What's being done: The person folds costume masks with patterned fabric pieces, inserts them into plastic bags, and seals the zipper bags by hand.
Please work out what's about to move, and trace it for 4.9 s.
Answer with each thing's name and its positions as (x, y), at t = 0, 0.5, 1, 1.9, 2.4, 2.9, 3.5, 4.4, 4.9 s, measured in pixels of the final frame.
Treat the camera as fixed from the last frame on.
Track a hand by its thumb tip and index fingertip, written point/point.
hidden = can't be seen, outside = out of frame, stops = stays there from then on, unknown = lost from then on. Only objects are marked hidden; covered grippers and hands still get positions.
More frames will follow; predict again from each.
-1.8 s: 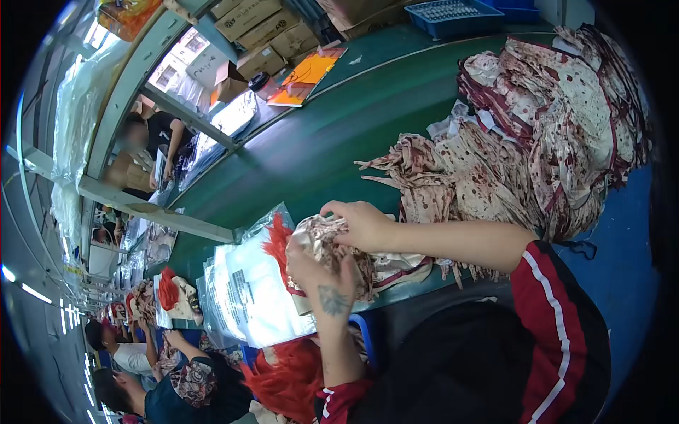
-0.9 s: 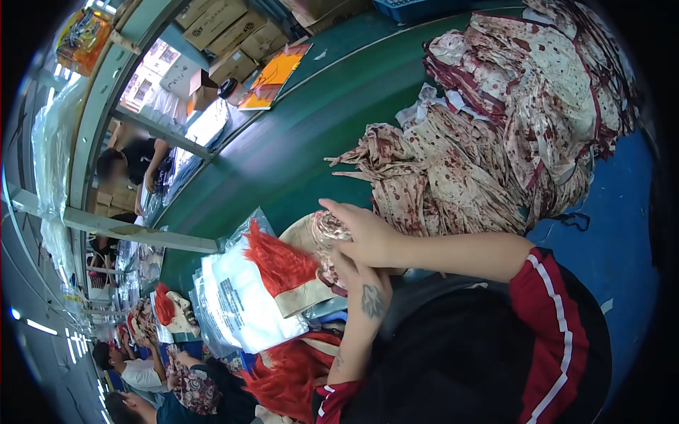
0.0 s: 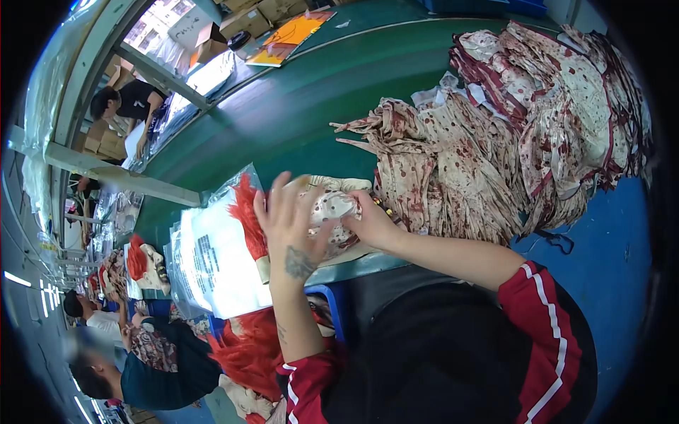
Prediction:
blood-spatter patterned fabric piece: (329, 220) (327, 217) (325, 220) (349, 205) stops
clear plastic zipper bag: (221, 257) (221, 257) (221, 257) (201, 257) (188, 260) (137, 255) (360, 215) (358, 202) (363, 196)
left hand: (322, 218)/(306, 184) (336, 239)/(311, 187) (228, 228)/(209, 206) (159, 248)/(159, 244) (144, 255)/(141, 246) (155, 238)/(156, 227) (389, 204)/(379, 195) (408, 224)/(397, 230) (417, 234)/(400, 247)
right hand: (342, 220)/(348, 197) (354, 233)/(339, 212) (359, 245)/(351, 228) (393, 248)/(392, 243) (398, 254)/(398, 249) (383, 264)/(372, 250) (397, 235)/(391, 194) (401, 219)/(407, 216) (414, 231)/(421, 235)

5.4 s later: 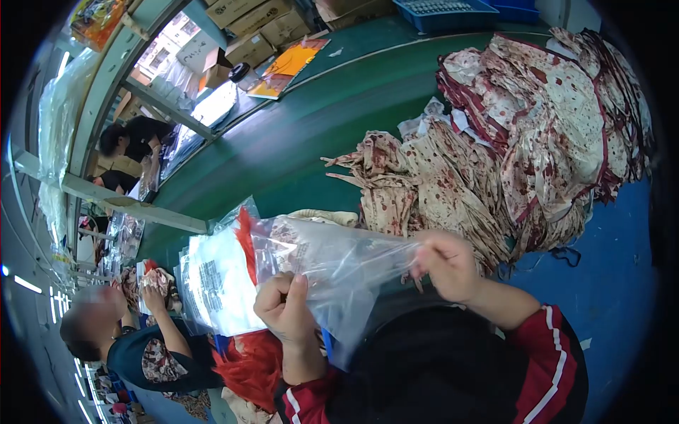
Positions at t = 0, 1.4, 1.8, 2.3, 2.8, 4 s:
clear plastic zipper bag: (329, 270) (324, 233) (313, 225) (229, 283) (245, 269) (207, 278)
left hand: (321, 280)/(318, 296) (360, 268)/(357, 260) (330, 272)/(332, 277) (161, 303)/(170, 300) (221, 288)/(229, 281) (175, 304)/(169, 275)
right hand: (410, 263)/(417, 272) (297, 273)/(296, 265) (302, 275)/(301, 268) (292, 313)/(258, 298) (284, 231)/(274, 217) (299, 218)/(270, 194)

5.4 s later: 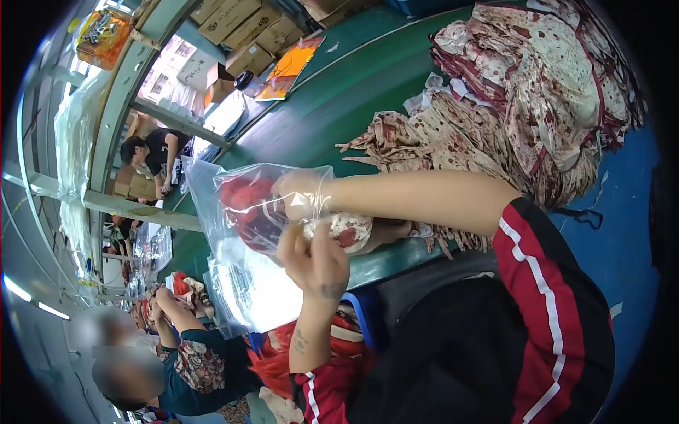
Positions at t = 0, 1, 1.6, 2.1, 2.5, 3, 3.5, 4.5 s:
blood-spatter patterned fabric piece: (337, 228) (319, 238) (330, 249) (358, 237) (345, 245) (342, 231) (310, 222) (313, 240)
clown mask with red hair: (274, 214) (296, 226) (314, 238) (307, 224) (290, 235) (286, 238) (270, 226) (271, 246)
clear plastic zipper bag: (260, 210) (329, 225) (339, 230) (333, 237) (332, 243) (327, 242) (327, 236) (330, 241)
left hand: (318, 242)/(322, 216) (386, 273)/(381, 282) (336, 186)/(328, 174) (386, 192)/(384, 177) (357, 186)/(353, 180) (346, 178)/(343, 180) (333, 170)/(330, 174) (330, 168)/(331, 170)
right hand: (277, 213)/(272, 210) (293, 206)/(297, 197) (324, 246)/(312, 221) (323, 260)/(311, 240) (331, 269)/(316, 260) (328, 269)/(307, 259) (383, 274)/(390, 272) (333, 171)/(339, 151)

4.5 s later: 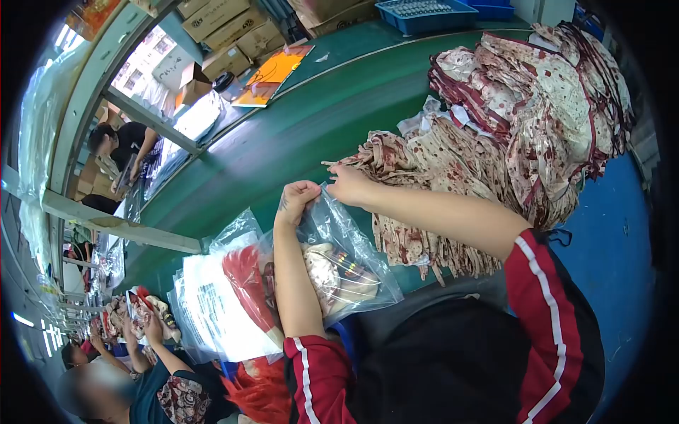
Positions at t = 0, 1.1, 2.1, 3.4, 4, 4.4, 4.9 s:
blood-spatter patterned fabric piece: (319, 276) (319, 275) (314, 273) (317, 276) (290, 254) (214, 153) (214, 153)
clown mask with red hair: (267, 282) (265, 282) (264, 280) (266, 287) (265, 267) (205, 159) (205, 159)
clear plastic zipper bag: (316, 267) (313, 269) (312, 266) (306, 266) (289, 252) (214, 152) (214, 152)
left hand: (318, 187)/(319, 190) (314, 185)/(315, 187) (312, 186)/(313, 187) (328, 259)/(318, 245) (319, 273)/(289, 250) (315, 207)/(304, 199) (358, 282)/(355, 264)
right hand: (324, 191)/(330, 170) (316, 193)/(322, 195) (367, 270)/(373, 266) (388, 296)/(396, 301) (390, 289)/(394, 294) (393, 299)/(398, 298) (396, 306)/(399, 303)

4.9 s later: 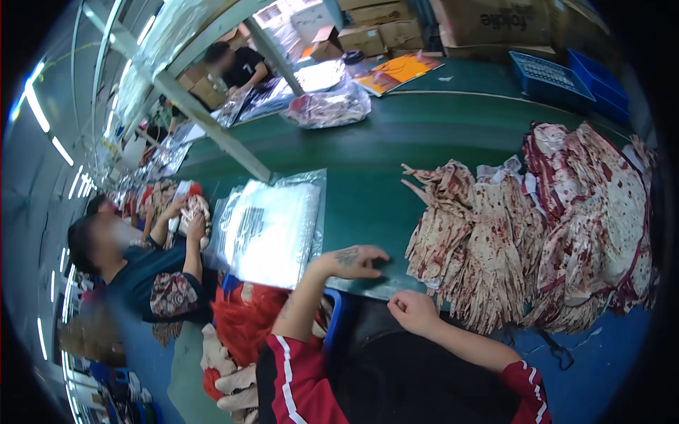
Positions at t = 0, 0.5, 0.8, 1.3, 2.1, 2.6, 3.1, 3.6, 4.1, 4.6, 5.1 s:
clown mask with red hair: hidden hidden hidden (253, 376) (233, 354) (191, 307) (277, 230) (357, 215) (361, 193) (373, 217) (345, 234)
left hand: (375, 269)/(381, 255) (271, 317)/(271, 310) (317, 320)/(315, 312) (219, 345)/(207, 341) (186, 354)/(188, 355) (119, 294)/(111, 294) (205, 200)/(201, 180) (327, 219)/(328, 198) (410, 342)/(431, 336) (394, 239)/(396, 221) (356, 230)/(353, 208)
right hand: (390, 306)/(395, 306) (391, 309)/(396, 308) (391, 311)/(395, 310) (390, 311)/(394, 311) (393, 314)/(397, 314) (392, 315)/(397, 314) (377, 325)/(369, 311) (348, 253)/(342, 239) (357, 215)/(352, 200) (365, 253)/(358, 236) (341, 303)/(329, 288)

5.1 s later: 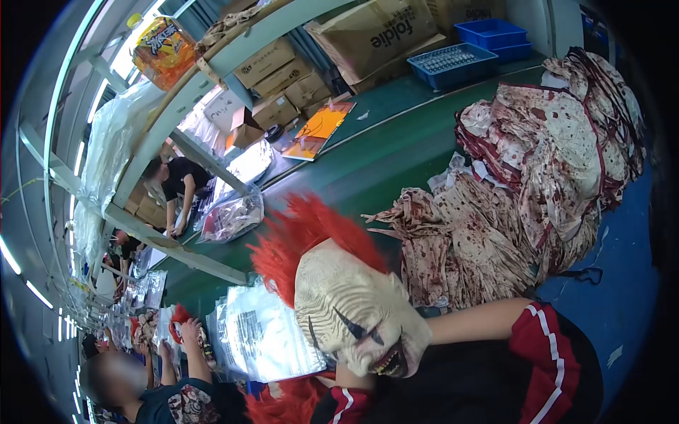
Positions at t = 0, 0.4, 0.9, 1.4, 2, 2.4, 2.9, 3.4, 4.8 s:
clown mask with red hair: (342, 302) (332, 278) (338, 291) (333, 289) (339, 296) (340, 297) (342, 288) (364, 291) (357, 305)
left hand: (349, 293)/(336, 275) (338, 284)/(320, 266) (321, 296)/(307, 279) (327, 300)/(311, 284) (334, 293)/(315, 276) (384, 335)/(376, 319) (349, 306)/(340, 294) (380, 288)/(379, 275) (458, 281)/(442, 250)
right hand: (371, 362)/(353, 355) (365, 323)/(359, 303) (384, 331)/(381, 315) (352, 319)/(336, 312) (344, 305)/(330, 288) (351, 304)/(340, 289) (348, 305)/(339, 288) (403, 270)/(401, 264) (456, 194)/(420, 160)

